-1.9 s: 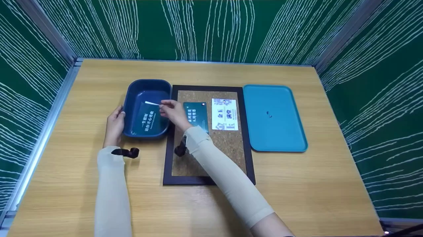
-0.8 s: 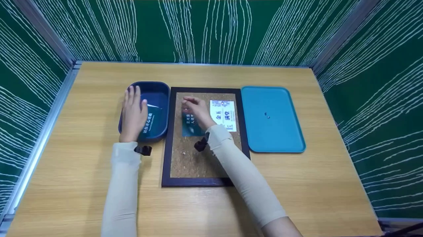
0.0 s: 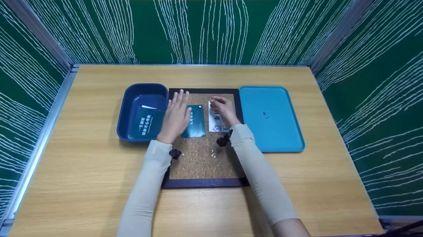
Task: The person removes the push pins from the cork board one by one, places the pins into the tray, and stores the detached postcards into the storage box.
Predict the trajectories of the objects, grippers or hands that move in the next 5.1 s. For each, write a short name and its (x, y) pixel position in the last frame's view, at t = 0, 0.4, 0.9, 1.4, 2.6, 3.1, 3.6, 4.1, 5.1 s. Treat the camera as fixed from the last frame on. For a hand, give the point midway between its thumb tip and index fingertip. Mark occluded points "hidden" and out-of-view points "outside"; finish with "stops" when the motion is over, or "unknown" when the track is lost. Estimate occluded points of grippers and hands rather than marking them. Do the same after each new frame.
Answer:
left hand: (198, 98) (213, 105) (228, 112) (232, 116) unknown
right hand: (220, 98) (229, 98) (232, 99) (233, 100) (230, 101) stops

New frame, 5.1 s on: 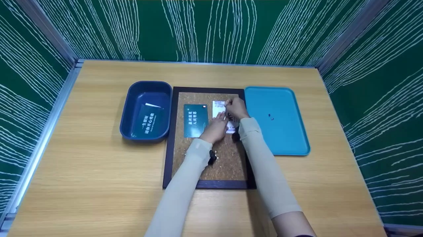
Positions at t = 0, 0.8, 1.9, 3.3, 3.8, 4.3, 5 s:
small push pin: (226, 103) (226, 103) (231, 106) (255, 107) (263, 108) (272, 113) (274, 115)
right hand: (236, 105) (235, 105) (239, 107) (264, 107) (272, 107) (282, 111) (284, 114)

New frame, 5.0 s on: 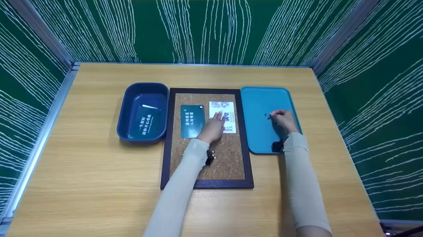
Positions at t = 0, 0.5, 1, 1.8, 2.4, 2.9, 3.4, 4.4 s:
right hand: (280, 113) (280, 114) (282, 112) (277, 100) (260, 100) (249, 103) stops

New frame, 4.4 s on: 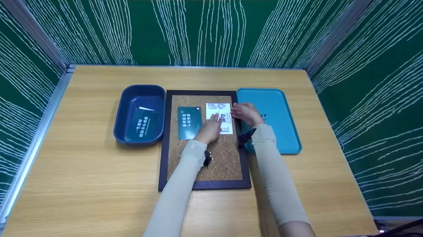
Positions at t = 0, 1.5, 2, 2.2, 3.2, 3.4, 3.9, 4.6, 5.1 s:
right hand: (243, 104) (240, 105) (238, 107) (238, 108) stops

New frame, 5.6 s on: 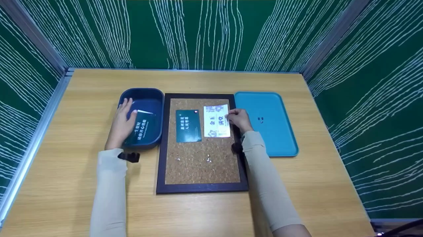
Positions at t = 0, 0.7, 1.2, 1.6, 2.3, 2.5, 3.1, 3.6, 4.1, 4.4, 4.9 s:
white postcard with purple-blue pattern: (217, 121) (217, 121) (217, 121) (217, 121) (217, 120) (217, 119) (214, 116) (205, 112) (192, 110) (183, 109) (170, 110)
left hand: (142, 102) (124, 112) (122, 116) stops
right hand: (235, 114) (235, 113) (235, 114) (235, 114) (235, 113) (236, 112) (234, 109) (225, 104) (213, 102) (205, 101) (192, 102)

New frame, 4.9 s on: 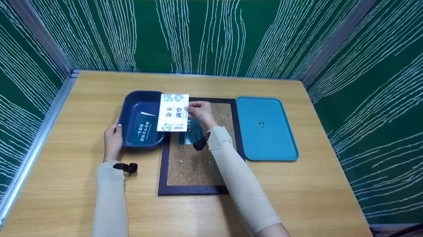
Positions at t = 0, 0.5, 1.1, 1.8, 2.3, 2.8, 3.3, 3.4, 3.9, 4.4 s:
white postcard with purple-blue pattern: (173, 113) (160, 114) (149, 117) (144, 122) (143, 125) (143, 126) (144, 126) stops
right hand: (195, 106) (182, 107) (170, 110) (163, 114) (162, 117) stops

